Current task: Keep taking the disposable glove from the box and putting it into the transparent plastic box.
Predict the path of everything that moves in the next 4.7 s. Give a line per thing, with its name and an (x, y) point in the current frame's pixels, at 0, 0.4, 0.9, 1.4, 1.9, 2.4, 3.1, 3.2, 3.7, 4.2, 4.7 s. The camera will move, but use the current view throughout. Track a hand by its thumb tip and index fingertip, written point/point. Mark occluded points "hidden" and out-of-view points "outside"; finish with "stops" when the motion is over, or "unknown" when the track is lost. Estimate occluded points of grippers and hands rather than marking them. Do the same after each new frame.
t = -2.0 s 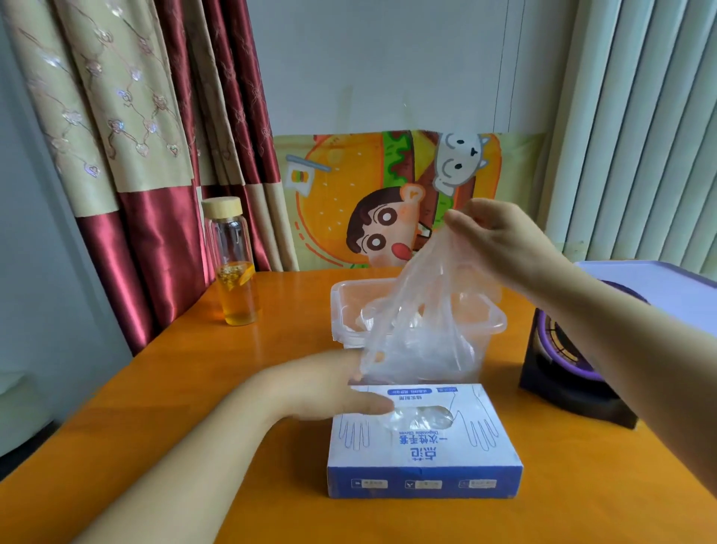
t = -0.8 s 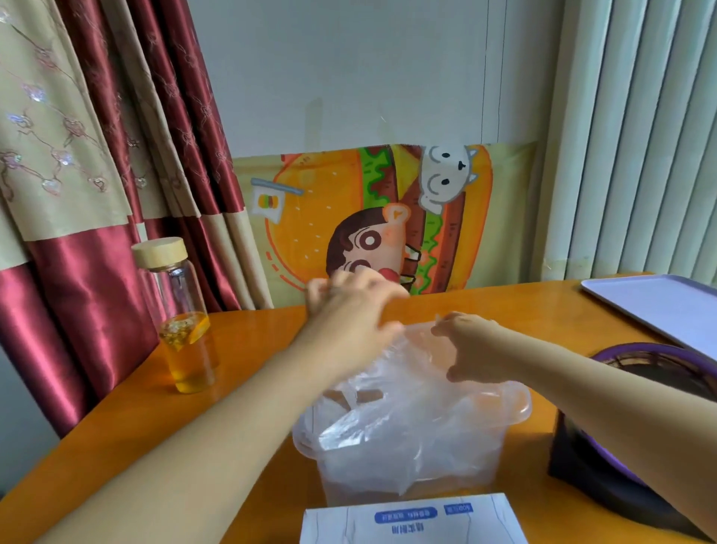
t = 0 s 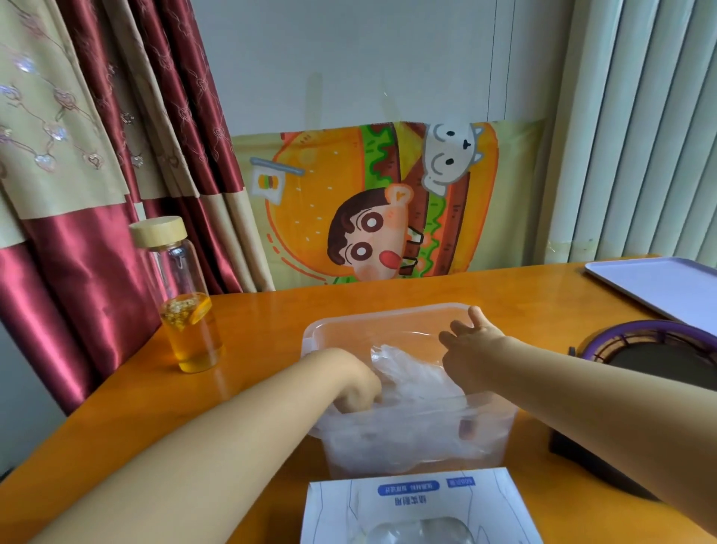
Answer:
clear disposable glove: (409, 387) (395, 392) hidden hidden hidden hidden hidden hidden hidden hidden hidden
clear disposable glove: hidden outside outside outside (419, 431) (383, 389) (398, 373) (407, 378) (413, 383) (380, 397) hidden
left hand: (361, 406)/(372, 391) (365, 373)/(396, 345) outside/(407, 487) outside/(400, 487) (383, 420)/(367, 312) (356, 324)/(366, 348) (369, 321)/(366, 298) (395, 381)/(392, 359) (368, 426)/(364, 417) (360, 368)/(376, 356) outside/(391, 474)
right hand: (460, 379)/(452, 363) (417, 388)/(412, 338) outside/(393, 533) (390, 498)/(395, 478) (444, 327)/(449, 362) (471, 351)/(483, 379) (455, 354)/(427, 332) (445, 367)/(426, 340) (453, 380)/(438, 363) (401, 423)/(385, 420) (418, 540)/(412, 540)

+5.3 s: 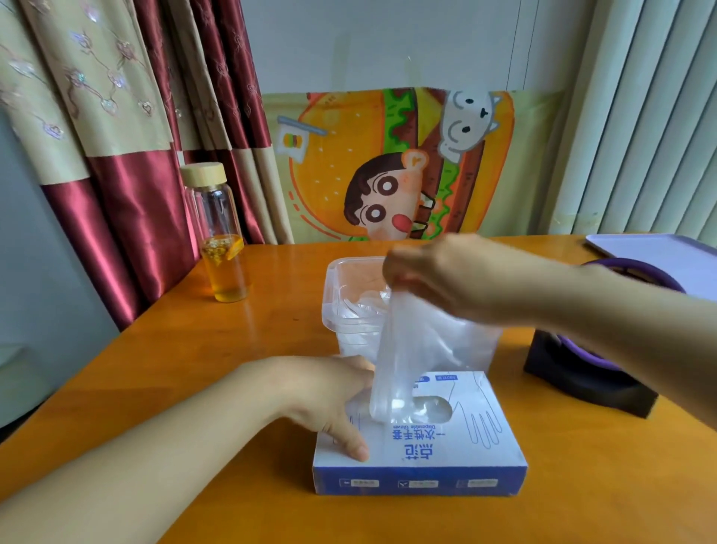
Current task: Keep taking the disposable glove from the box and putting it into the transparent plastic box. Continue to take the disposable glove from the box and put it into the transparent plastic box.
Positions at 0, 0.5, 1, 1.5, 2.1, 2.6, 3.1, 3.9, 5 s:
clear disposable glove: (420, 342) (411, 297) (383, 303) (399, 287) (417, 309) (419, 305) (411, 301) hidden hidden
clear disposable glove: hidden hidden hidden hidden hidden (400, 413) (400, 413) (411, 408) (419, 308)
left hand: (377, 455)/(400, 376) (405, 265)/(392, 208) (385, 258)/(388, 260) (369, 227)/(368, 258) (392, 342)/(401, 311) (392, 335)/(395, 312) (379, 431)/(396, 367) (379, 463)/(399, 378) (410, 325)/(391, 256)
right hand: (385, 277)/(387, 279) (458, 252)/(431, 251) (447, 212)/(449, 242) (445, 253)/(429, 239) (453, 313)/(443, 303) (448, 308)/(441, 282) (423, 413)/(387, 400) (404, 381)/(400, 381) (442, 256)/(427, 273)

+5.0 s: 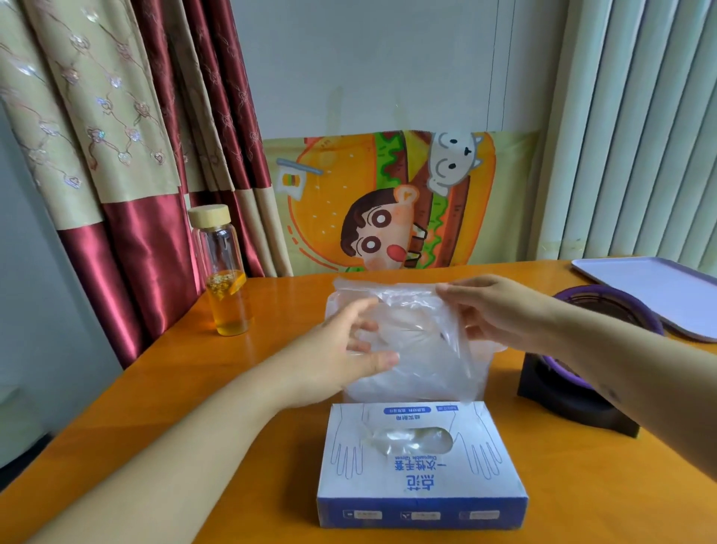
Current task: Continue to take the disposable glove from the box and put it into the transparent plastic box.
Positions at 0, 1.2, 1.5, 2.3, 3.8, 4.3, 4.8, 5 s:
clear disposable glove: (412, 337) (401, 301) (396, 334) (409, 335) (396, 329) hidden hidden hidden
clear disposable glove: hidden hidden hidden hidden (405, 434) (412, 383) (393, 333) (382, 299)
left hand: (404, 354)/(385, 289) (369, 305)/(366, 278) (381, 276)/(394, 262) (373, 351)/(367, 358) (406, 476)/(405, 398) (413, 477)/(408, 402) (398, 310)/(397, 295) (388, 294)/(389, 293)
right hand: (431, 288)/(419, 303) (435, 315)/(431, 275) (424, 348)/(426, 314) (431, 343)/(430, 324) (397, 412)/(395, 407) (414, 308)/(410, 311) (411, 315)/(392, 328) (412, 302)/(393, 313)

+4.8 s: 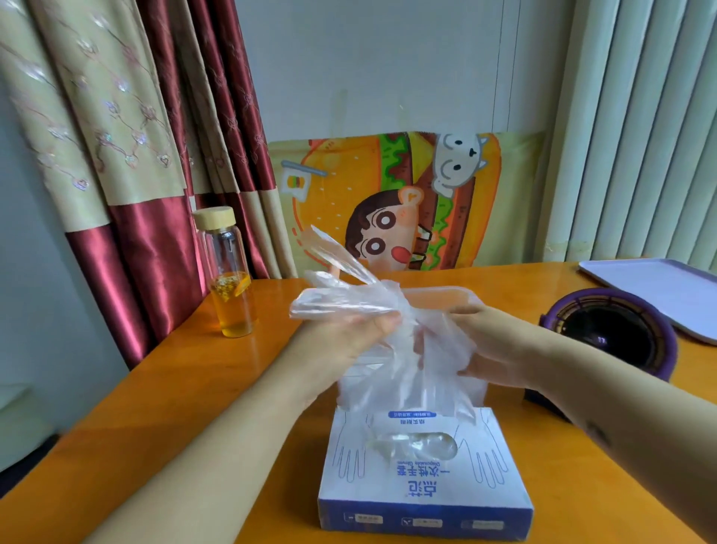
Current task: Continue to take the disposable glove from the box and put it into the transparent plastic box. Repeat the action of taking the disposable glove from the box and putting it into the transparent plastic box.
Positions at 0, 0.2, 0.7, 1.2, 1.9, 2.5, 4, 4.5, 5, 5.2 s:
clear disposable glove: (398, 337) (387, 302) (381, 297) (392, 328) (408, 345) hidden hidden hidden hidden hidden
clear disposable glove: hidden hidden hidden hidden hidden (412, 437) (419, 358) (387, 337) (390, 310) (399, 325)
left hand: (403, 313)/(402, 298) (393, 297)/(394, 296) (369, 287)/(367, 294) (303, 242)/(307, 211) (380, 361)/(375, 366) (397, 321)/(410, 297) (412, 381)/(377, 299) (388, 288)/(382, 301) (368, 280)/(332, 266) (385, 274)/(385, 242)
right hand: (416, 319)/(397, 332) (417, 305)/(398, 316) (390, 302)/(392, 277) (434, 341)/(419, 293) (430, 376)/(429, 346) (402, 350)/(390, 352) (435, 287)/(427, 283) (450, 308)/(448, 330) (440, 318)/(433, 281) (436, 335)/(432, 294)

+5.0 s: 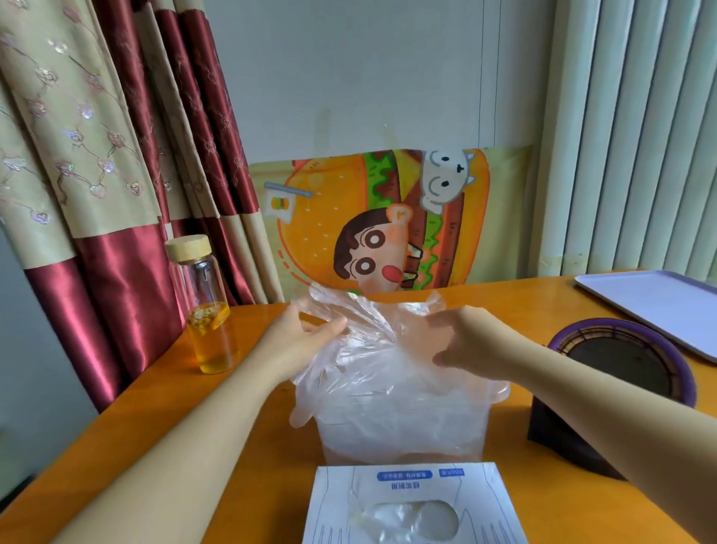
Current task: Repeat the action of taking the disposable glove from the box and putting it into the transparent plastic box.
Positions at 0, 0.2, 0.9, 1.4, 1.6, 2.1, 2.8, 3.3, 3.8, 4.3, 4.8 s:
clear disposable glove: (375, 348) (387, 362) (410, 375) (379, 381) hidden hidden hidden hidden hidden hidden hidden
clear disposable glove: hidden hidden hidden (403, 519) (388, 505) (374, 508) (391, 508) (400, 503) (407, 493) (419, 462) (431, 475)
left hand: (349, 315)/(311, 299) (367, 309)/(367, 273) (387, 402)/(385, 369) (379, 428)/(392, 418) (392, 494)/(402, 478) outside/(398, 481) (422, 540)/(394, 479) (423, 529)/(395, 495) (424, 531)/(400, 474) (423, 527)/(401, 473) (422, 527)/(400, 479)
right hand: (430, 355)/(422, 311) (427, 373)/(422, 325) (442, 384)/(439, 358) (411, 523)/(371, 515) (406, 522)/(372, 518) (378, 500)/(377, 506) (377, 486)/(375, 485) (377, 464)/(376, 466) (388, 461)/(380, 453) (389, 409)/(396, 411) (421, 415)/(393, 373)

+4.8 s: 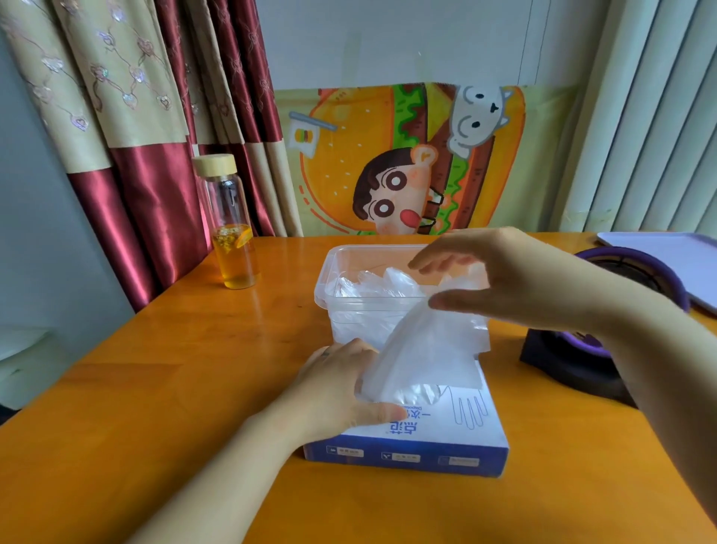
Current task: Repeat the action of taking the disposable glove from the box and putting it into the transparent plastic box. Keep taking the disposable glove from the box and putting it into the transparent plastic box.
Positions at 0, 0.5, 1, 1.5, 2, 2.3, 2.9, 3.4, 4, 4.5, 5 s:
clear disposable glove: (426, 348) (430, 341) (383, 329) (364, 316) (362, 266) (383, 246) (378, 245) (417, 270) (408, 299) (383, 286) (383, 286)
clear disposable glove: hidden hidden hidden hidden hidden hidden (395, 357) (395, 357) (395, 357) (395, 357) (401, 378)
left hand: (414, 403)/(398, 371) (437, 393)/(394, 278) (358, 295)/(392, 297) (314, 247)/(356, 236) (300, 152)/(348, 155) (359, 133)/(375, 153) (356, 189)/(363, 176) (406, 267)/(408, 246) (375, 317)/(369, 318) (383, 262)/(392, 258) (396, 431)/(408, 370)
right hand: (423, 299)/(402, 265) (420, 298)/(421, 299) (398, 362)/(386, 324) (375, 426)/(380, 409) (396, 382)/(378, 359) (383, 182)/(387, 189) (396, 170)/(389, 178) (438, 270)/(438, 245) (432, 319)/(434, 293) (392, 262)/(384, 255) (408, 359)/(402, 344)

